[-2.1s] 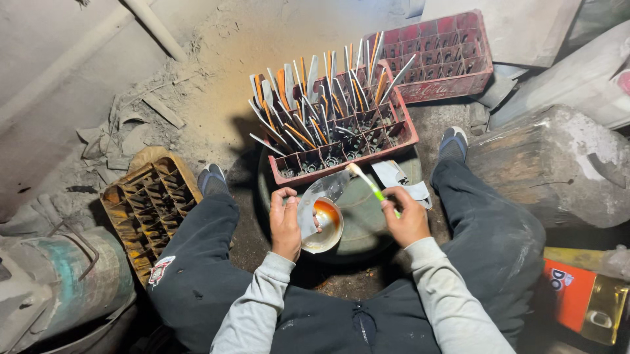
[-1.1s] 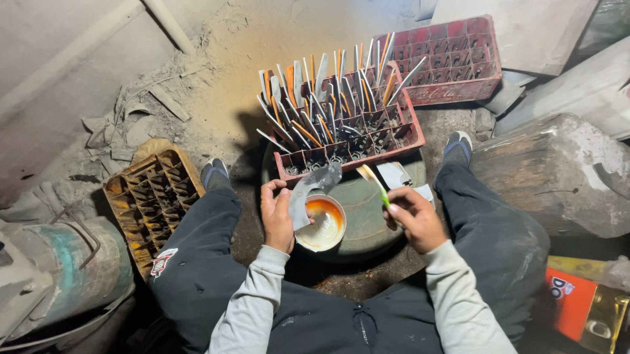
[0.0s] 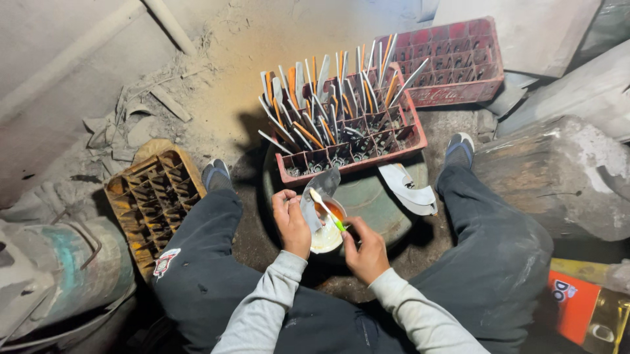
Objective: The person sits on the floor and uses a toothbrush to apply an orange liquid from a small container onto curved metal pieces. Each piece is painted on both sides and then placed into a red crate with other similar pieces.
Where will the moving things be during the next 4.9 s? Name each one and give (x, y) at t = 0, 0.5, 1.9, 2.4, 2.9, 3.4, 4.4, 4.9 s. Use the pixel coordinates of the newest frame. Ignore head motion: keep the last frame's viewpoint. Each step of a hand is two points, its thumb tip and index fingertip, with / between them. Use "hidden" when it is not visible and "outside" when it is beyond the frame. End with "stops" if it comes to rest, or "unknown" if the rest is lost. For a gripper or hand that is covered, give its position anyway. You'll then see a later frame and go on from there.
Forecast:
green and white toothbrush: (332, 215) (356, 200) (354, 215) (388, 189) (360, 210) (387, 212) (349, 223) (352, 215)
curved gray metal piece: (313, 192) (319, 196) (312, 191) (321, 194) (320, 190) (361, 236) (315, 196) (321, 201)
left hand: (294, 199)/(295, 195) (300, 202)/(299, 196) (290, 196)/(288, 189) (294, 196)/(296, 190) (311, 202)/(307, 183) (332, 247)/(352, 203) (297, 216)/(303, 193) (299, 225)/(305, 205)
right hand: (350, 228)/(350, 217) (359, 219)/(360, 210) (374, 220)/(371, 210) (402, 203)/(403, 194) (342, 222)/(337, 221) (383, 230)/(378, 230) (365, 232)/(355, 221) (369, 222)/(370, 213)

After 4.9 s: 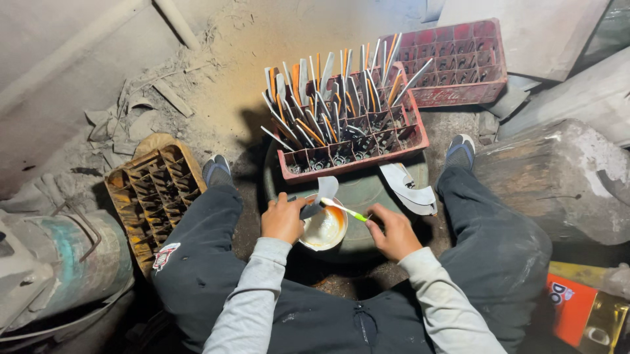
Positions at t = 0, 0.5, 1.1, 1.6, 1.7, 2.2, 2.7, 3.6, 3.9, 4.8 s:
green and white toothbrush: (352, 213) (366, 198) (361, 206) (375, 194) (366, 202) (380, 199) (373, 204) (353, 222) (370, 200) (365, 206)
curved gray metal piece: (321, 199) (325, 202) (336, 207) (340, 210) (339, 210) (340, 210) (335, 206) (337, 203) (340, 212) (335, 210)
left hand: (298, 223)/(305, 203) (303, 227)/(310, 206) (306, 227)/(316, 214) (310, 228)/(321, 214) (310, 228)/(319, 215) (312, 227)/(322, 214) (315, 228)/(319, 212) (312, 227)/(318, 213) (313, 230)/(323, 215) (311, 229)/(318, 214)
right hand: (369, 221)/(370, 212) (380, 212)/(379, 204) (380, 214)/(379, 206) (391, 204)/(392, 196) (386, 209)/(386, 199) (396, 210)/(395, 201) (391, 215)/(389, 205) (373, 229)/(371, 220) (388, 209)/(387, 199) (387, 218)/(385, 208)

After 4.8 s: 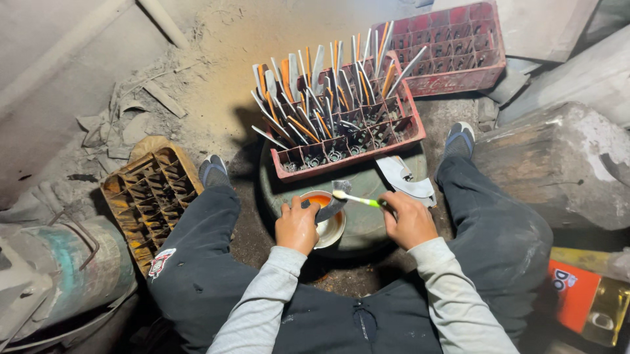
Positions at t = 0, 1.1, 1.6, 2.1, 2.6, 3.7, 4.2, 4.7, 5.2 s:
green and white toothbrush: (363, 201) (370, 197) (399, 178) (380, 182) (373, 178) (338, 210) (352, 209) (362, 224) (344, 188)
curved gray metal piece: (334, 206) (333, 201) (340, 204) (344, 201) (353, 210) (293, 182) (290, 182) (294, 185) (313, 190)
left hand: (310, 226)/(317, 210) (316, 226)/(319, 205) (320, 227)/(324, 207) (340, 239)/(345, 222) (344, 248)/(348, 222) (293, 204)/(298, 188) (286, 198)/(298, 188) (289, 199)/(300, 191) (304, 203)/(321, 195)
right hand: (386, 211)/(383, 202) (388, 205)/(388, 195) (415, 189)/(415, 180) (371, 205)/(367, 189) (361, 202)/(358, 197) (358, 228)/(357, 214) (369, 217)/(369, 213) (380, 235)/(383, 230) (361, 207)/(361, 202)

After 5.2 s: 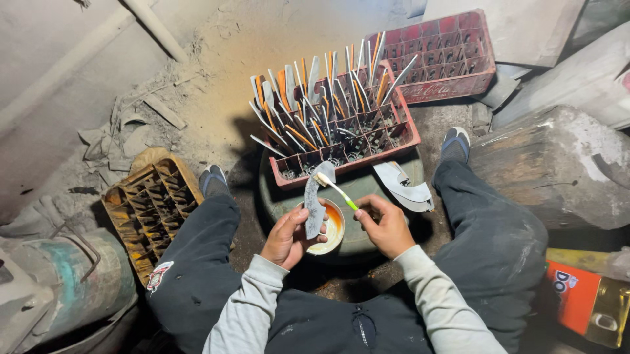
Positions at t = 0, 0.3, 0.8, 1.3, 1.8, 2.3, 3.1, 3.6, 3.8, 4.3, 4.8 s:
green and white toothbrush: (343, 195) (338, 199) (353, 191) (369, 186) (358, 207) (351, 198) (370, 185) (351, 205) (354, 206) (354, 211) (366, 199)
curved gray metal piece: (312, 197) (315, 199) (320, 204) (316, 199) (310, 196) (317, 199) (328, 201) (327, 204) (330, 208) (331, 205) (326, 204)
left hand: (303, 210)/(320, 202) (305, 214)/(324, 204) (310, 223)/(331, 210) (299, 221)/(325, 208) (296, 216)/(322, 204) (307, 218)/(330, 205) (317, 225)/(337, 211) (315, 220)/(338, 212) (314, 221)/(339, 218) stops
right hand: (360, 213)/(360, 207) (354, 214)/(354, 209) (363, 209)/(364, 204) (382, 198)/(382, 192) (375, 215)/(375, 208) (366, 214)/(366, 208) (381, 203)/(382, 198) (368, 218)/(367, 212) (371, 218)/(368, 211) (372, 221)/(370, 216) (381, 213)/(380, 208)

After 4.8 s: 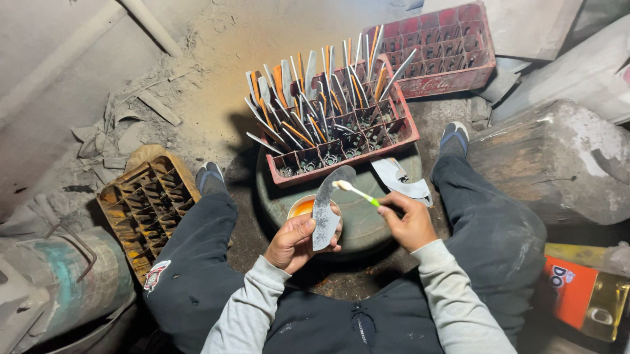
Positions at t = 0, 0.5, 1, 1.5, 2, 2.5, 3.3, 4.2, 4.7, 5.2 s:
green and white toothbrush: (364, 196) (367, 187) (355, 203) (364, 209) (361, 220) (379, 192) (360, 214) (346, 219) (378, 194) (344, 223)
curved gray metal piece: (324, 202) (327, 204) (319, 192) (319, 203) (350, 231) (331, 217) (309, 198) (321, 199) (316, 200) (312, 197)
left hand: (311, 220)/(335, 214) (319, 225)/(339, 213) (328, 225)/(330, 197) (326, 232)/(329, 198) (320, 248)/(335, 211) (307, 237)/(312, 216) (294, 221)/(294, 200) (303, 224)/(304, 201) (299, 222)/(299, 201) (297, 219)/(297, 199)
right hand: (380, 210)/(379, 205) (377, 202)/(377, 197) (337, 234)/(345, 204) (340, 235)/(339, 219) (367, 240)/(365, 215) (375, 223)/(379, 186) (376, 224)/(375, 214) (373, 224)/(367, 214) (390, 207)/(387, 200) (360, 229)/(358, 224)

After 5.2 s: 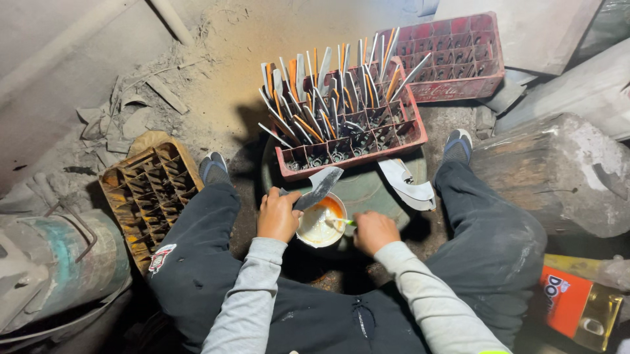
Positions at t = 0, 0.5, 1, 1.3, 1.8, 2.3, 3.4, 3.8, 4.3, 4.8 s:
green and white toothbrush: (345, 221) (360, 197) (353, 201) (383, 190) (357, 198) (358, 198) (362, 200) (372, 188) (356, 210) (360, 199)
curved gray metal piece: (316, 193) (324, 203) (329, 202) (325, 198) (329, 200) (328, 202) (333, 205) (341, 209) (331, 201) (327, 196)
left hand: (300, 215)/(301, 194) (304, 223)/(306, 206) (308, 221)/(310, 204) (306, 220)/(308, 199) (309, 221)/(310, 201) (309, 221)/(309, 202) (313, 224)/(317, 206) (314, 224)/(320, 212) (312, 222)/(314, 204) (312, 221)/(310, 199)
right hand: (360, 228)/(359, 223) (372, 214)/(372, 204) (372, 216)/(371, 206) (396, 204)/(394, 197) (379, 218)/(374, 203) (380, 218)/(375, 205) (385, 212)/(382, 202) (388, 204)/(386, 193) (381, 221)/(375, 211) (382, 215)/(379, 205)

